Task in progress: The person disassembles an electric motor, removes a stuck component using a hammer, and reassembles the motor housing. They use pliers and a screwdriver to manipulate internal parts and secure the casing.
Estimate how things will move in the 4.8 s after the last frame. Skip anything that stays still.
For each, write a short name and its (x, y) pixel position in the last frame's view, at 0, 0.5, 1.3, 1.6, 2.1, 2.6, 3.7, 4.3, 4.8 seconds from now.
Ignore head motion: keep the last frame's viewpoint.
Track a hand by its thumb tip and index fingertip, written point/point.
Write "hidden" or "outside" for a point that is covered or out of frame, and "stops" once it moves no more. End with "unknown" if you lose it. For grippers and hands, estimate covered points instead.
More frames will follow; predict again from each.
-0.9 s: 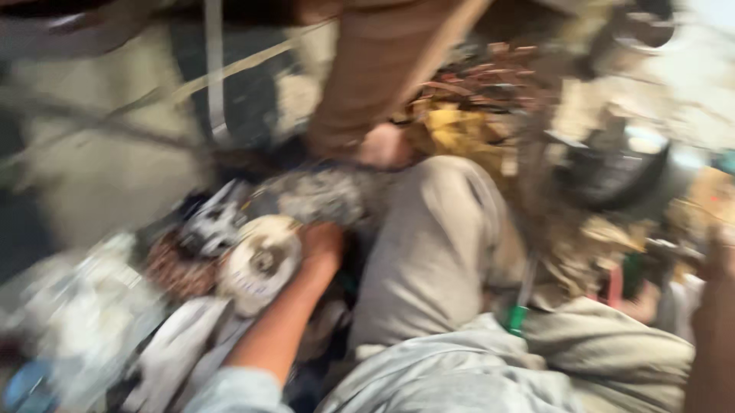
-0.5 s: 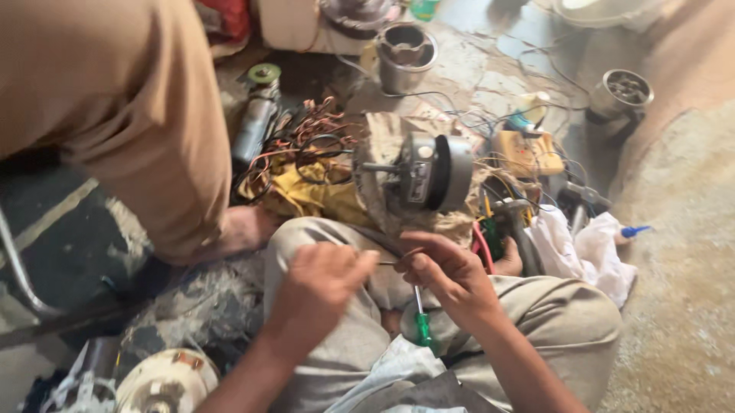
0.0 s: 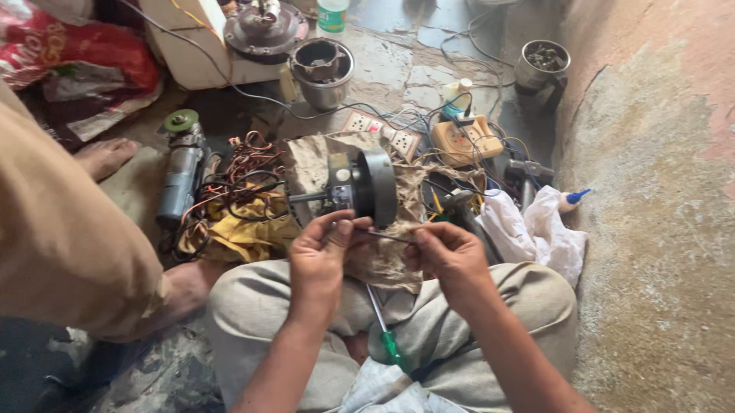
electric motor: (361, 189) (361, 189) (361, 189) (364, 188) (380, 192) (382, 195) (369, 199) (357, 202) (345, 202)
long thin metal bolt: (385, 235) (371, 232) hidden hidden hidden (327, 192) hidden hidden hidden
left hand: (346, 222)/(352, 213) (334, 214)/(334, 224) (290, 209)/(306, 207) (350, 202)/(334, 181) (371, 214)/(364, 187) (295, 176)/(291, 174) (340, 187)/(330, 184) (311, 198)/(311, 197) (299, 189)/(298, 188)
right hand: (422, 236)/(416, 235) (406, 236)/(401, 232) (439, 202)/(426, 197) (373, 170)/(394, 140) (411, 170)/(415, 148) (405, 172)/(412, 149) (388, 201)/(395, 170) (396, 230)/(368, 181) (376, 234)/(362, 181)

